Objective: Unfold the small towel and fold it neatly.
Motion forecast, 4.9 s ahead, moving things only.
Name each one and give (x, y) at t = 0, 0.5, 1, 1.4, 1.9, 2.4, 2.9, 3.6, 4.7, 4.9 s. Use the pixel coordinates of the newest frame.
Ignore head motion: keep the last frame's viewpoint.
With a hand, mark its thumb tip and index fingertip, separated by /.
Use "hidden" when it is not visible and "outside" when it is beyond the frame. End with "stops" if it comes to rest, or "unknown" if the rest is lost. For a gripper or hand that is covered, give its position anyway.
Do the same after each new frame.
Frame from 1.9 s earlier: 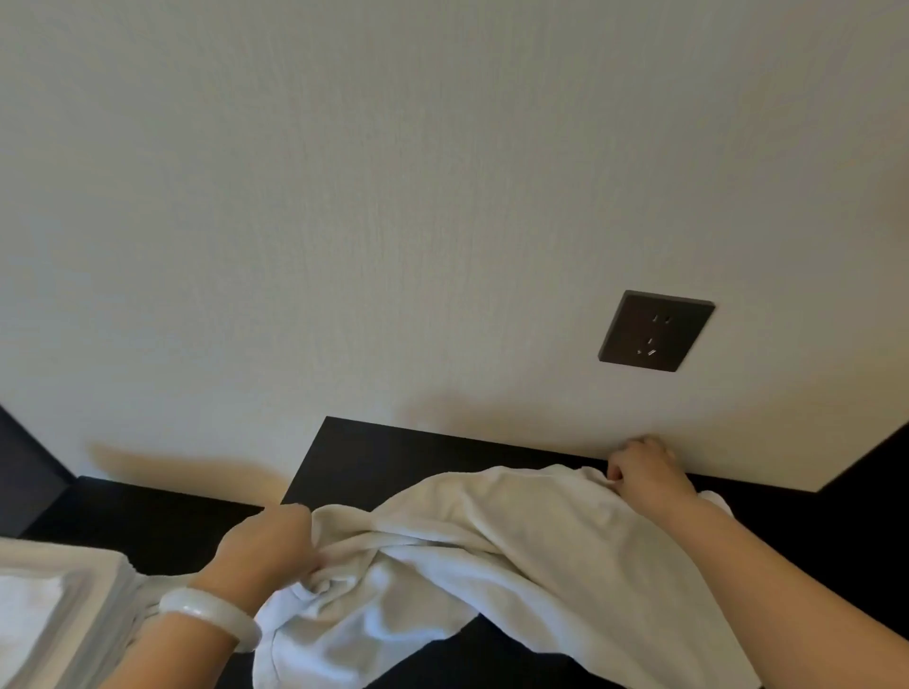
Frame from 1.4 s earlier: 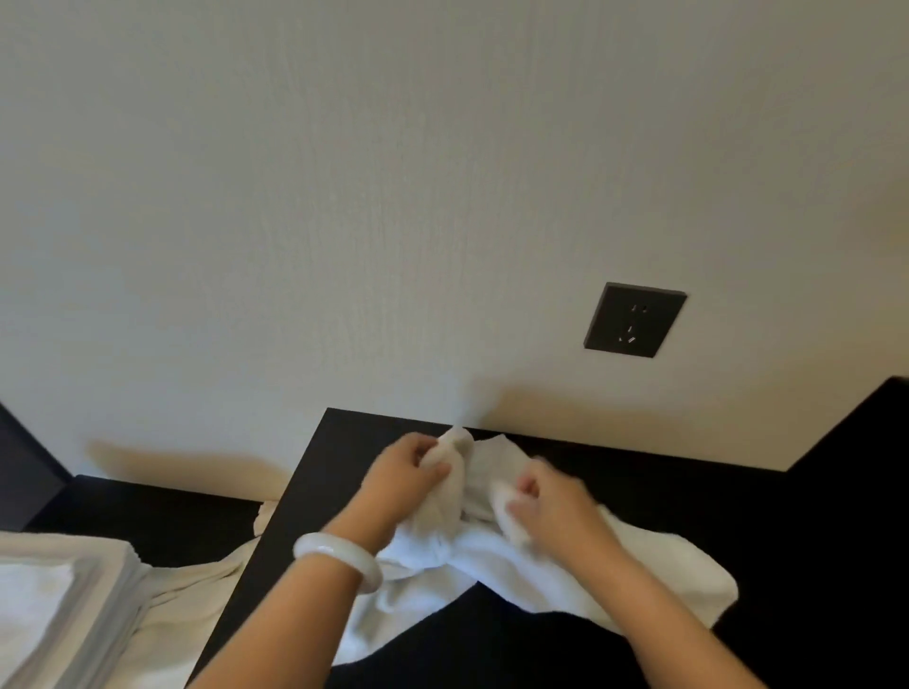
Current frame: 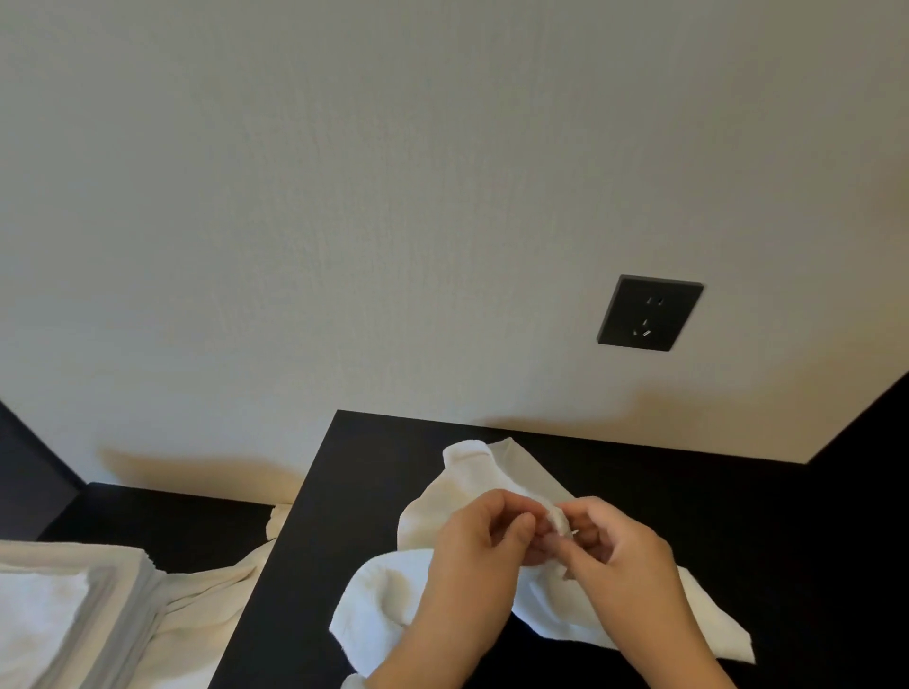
small white towel: (533, 568) (519, 553) (530, 562) (569, 458) (501, 531) (610, 394) (512, 564) (507, 589) (514, 631) (511, 598)
left hand: (524, 520)/(549, 520) (454, 424)/(454, 439) (458, 471)/(457, 471) (398, 325)/(406, 323) (361, 353)/(368, 347) (334, 286)/(335, 271) (350, 673)/(350, 673) outside (492, 547)/(491, 495) (436, 519)/(421, 468)
right hand: (539, 538)/(539, 521) (611, 554)/(603, 526) (634, 546)/(635, 545) (770, 431)/(777, 425) (775, 459)/(773, 434) (853, 406)/(876, 384) outside outside (491, 566)/(498, 509) (587, 532)/(606, 489)

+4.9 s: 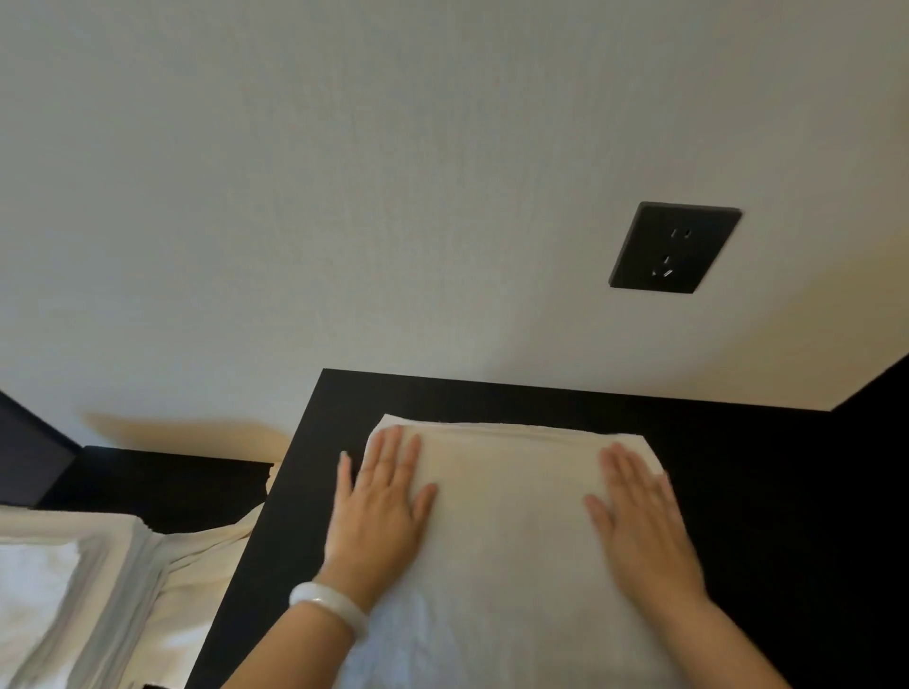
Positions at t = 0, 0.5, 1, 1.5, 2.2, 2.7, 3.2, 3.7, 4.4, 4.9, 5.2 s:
small white towel: (511, 561) (514, 547) (514, 553) (507, 583) (514, 607) (517, 615) (514, 621) (509, 578) (509, 553) (511, 557) (506, 551)
left hand: (430, 484)/(413, 429) (446, 454)/(434, 406) (468, 502)/(461, 461) (459, 594)/(456, 536) outside/(409, 616) outside (368, 618)/(350, 637) (358, 508)/(358, 526) (360, 469)/(358, 486) (362, 464)/(346, 463) (480, 545)/(478, 509)
right hand: (592, 492)/(614, 445) (577, 461)/(598, 418) (561, 491)/(580, 442) (527, 567)/(543, 506) outside/(620, 596) outside (654, 621)/(662, 631) (667, 531)/(663, 546) (643, 471)/(646, 501) (642, 481)/(663, 484) (482, 532)/(488, 471)

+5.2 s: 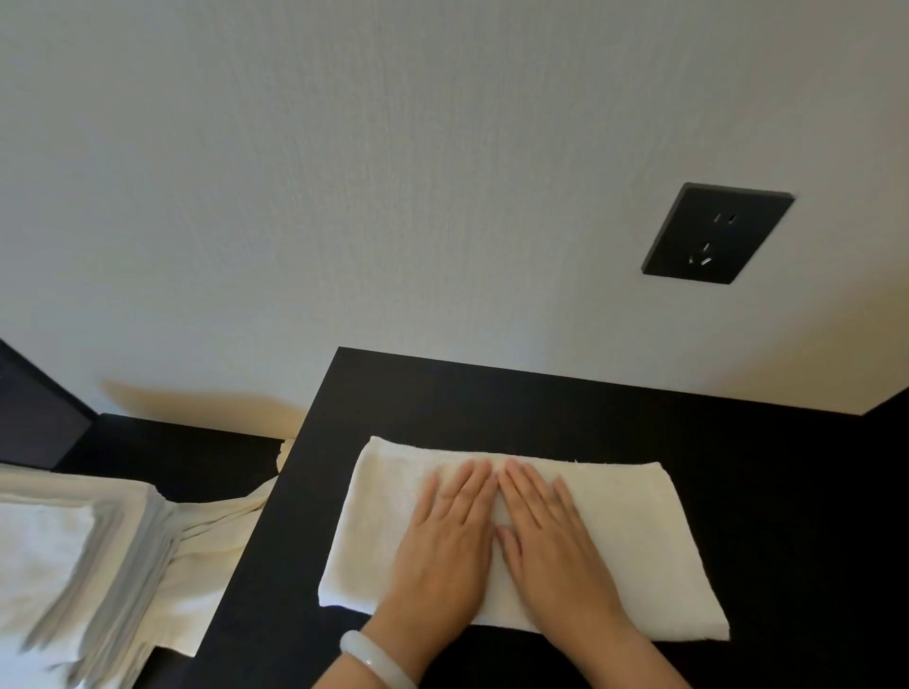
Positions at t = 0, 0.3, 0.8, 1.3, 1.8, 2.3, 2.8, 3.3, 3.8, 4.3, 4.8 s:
small white towel: (518, 540) (516, 539) (504, 536) (510, 537) (516, 537) (508, 538) (498, 540) (520, 539) (511, 542) (512, 535) (458, 577)
left hand: (493, 532)/(491, 496) (453, 512)/(431, 455) (383, 510)/(346, 450) (350, 557)/(336, 575) (384, 478)/(377, 435) (430, 495)/(406, 436) (429, 506)/(411, 439) (434, 505)/(413, 445) (428, 564)/(421, 491) (360, 512)/(325, 482) (295, 545)/(297, 540)
right hand: (495, 519)/(504, 458) (575, 502)/(603, 447) (551, 471)/(575, 417) (355, 507)/(356, 446) (373, 493)/(377, 437) (609, 508)/(626, 452) (552, 526)/(573, 468) (654, 536)/(688, 488) (579, 546)/(593, 485) (674, 554)/(714, 517) (594, 525)/(597, 506)

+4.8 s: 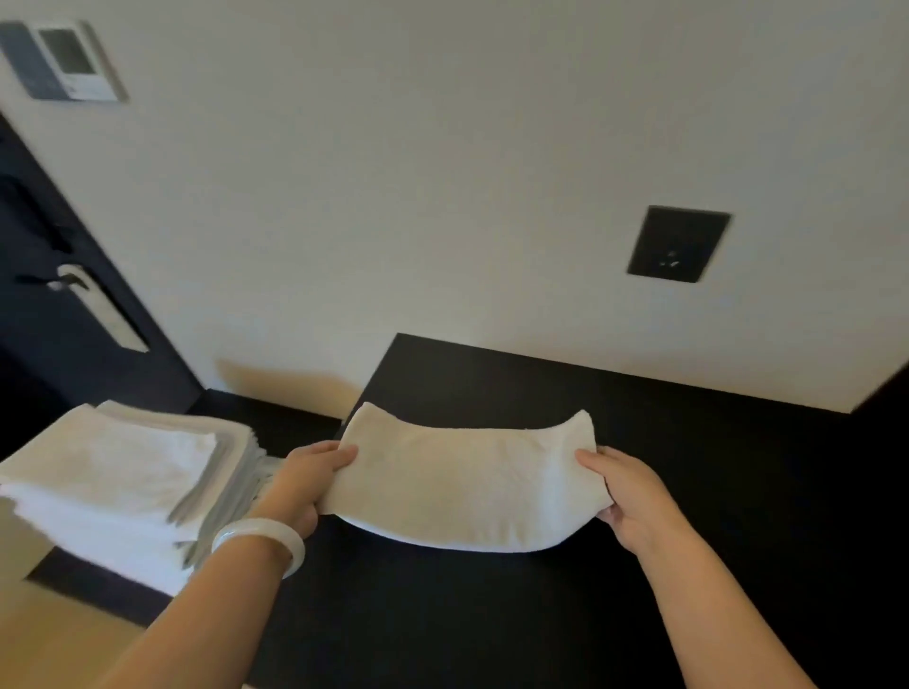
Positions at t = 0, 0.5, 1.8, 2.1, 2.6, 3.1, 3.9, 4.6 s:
small white towel: (469, 486) (150, 527) (103, 465) (101, 463) (116, 465) (116, 465) (116, 465) hidden
small white towel: (268, 469) (268, 469) (268, 469) (268, 469) (268, 469) (268, 469) (321, 461) (277, 306)
left hand: (356, 448)/(356, 448) outside/(1, 528) (25, 428)/(28, 433) (51, 431)/(55, 392) (86, 466)/(105, 431) (242, 469)/(266, 437) (307, 485)/(316, 467) (318, 316)/(324, 312)
right hand: (574, 456)/(579, 447) (267, 449)/(269, 438) (194, 458)/(215, 452) (180, 466)/(211, 439) (146, 479)/(178, 444) (280, 474)/(310, 446) (344, 477)/(355, 457) (339, 316)/(356, 298)

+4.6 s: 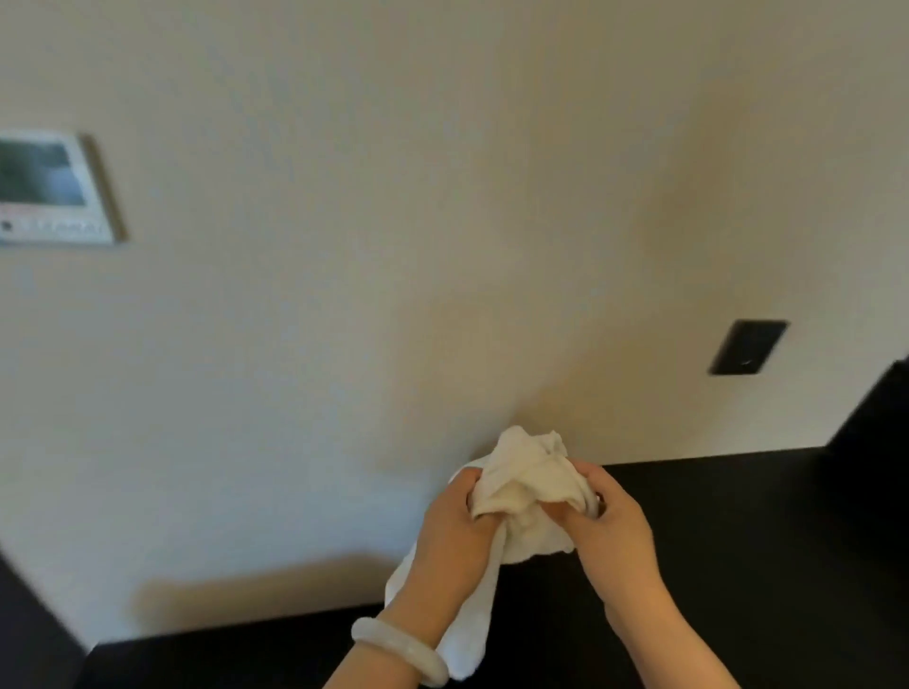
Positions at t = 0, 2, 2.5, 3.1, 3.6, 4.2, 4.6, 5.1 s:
small white towel: (511, 504) (806, 484) (735, 500) (721, 533) (774, 524) (814, 521) (804, 529) (803, 535)
left hand: (500, 493)/(504, 486) (673, 450)/(680, 467) (623, 446)/(629, 472) (653, 539)/(623, 535) (734, 505)/(734, 510) (817, 477)/(785, 456) (759, 477)/(759, 480) (783, 525)/(802, 526)
right hand: (545, 488)/(552, 459) (775, 463)/(763, 471) (813, 437)/(808, 442) (805, 562)/(798, 515) (814, 486)/(812, 488) (798, 474)/(788, 464) (795, 470)/(807, 450) (803, 527)/(821, 532)

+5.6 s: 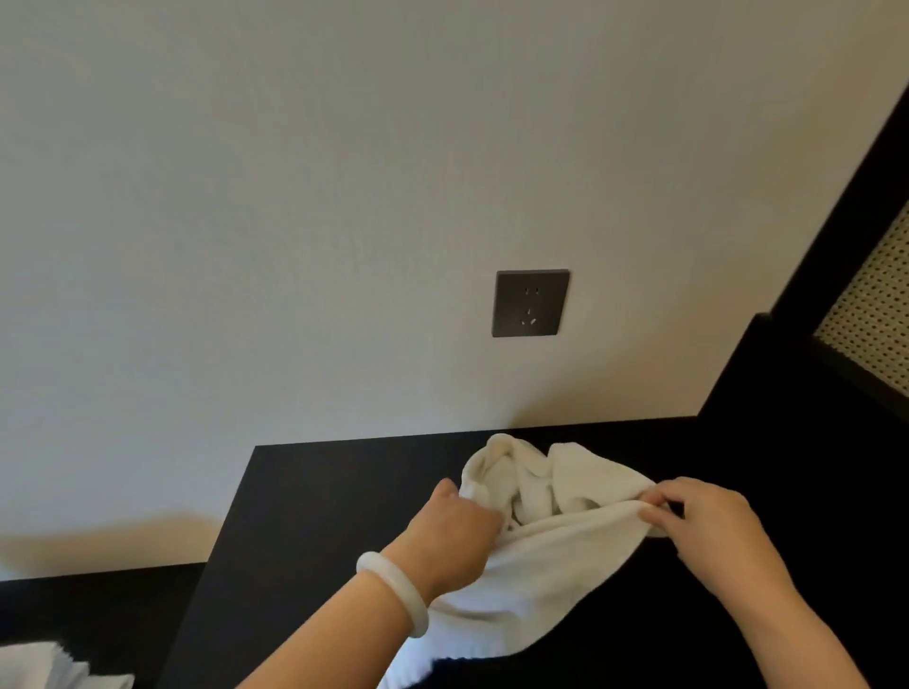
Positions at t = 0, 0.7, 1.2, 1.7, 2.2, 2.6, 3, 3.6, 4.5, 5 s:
small white towel: (533, 547) (523, 569) (517, 565) (498, 580) (484, 426) (452, 416) (433, 426) (454, 441) (456, 509) (461, 595)
left hand: (472, 533)/(487, 530) (434, 528)/(413, 512) (410, 486)/(410, 487) (370, 533)/(361, 530) (234, 279)/(235, 278) (222, 280)/(195, 288) (182, 279)/(175, 268) (188, 288)/(186, 284) (297, 571)/(289, 569) outside
right hand: (636, 509)/(632, 514) (629, 509)/(626, 509) (635, 484)/(631, 484) (620, 491)/(618, 484) (689, 311)/(687, 312) (641, 309)/(641, 311) (659, 306)/(659, 306) (696, 308)/(692, 281) (615, 540)/(612, 530) outside

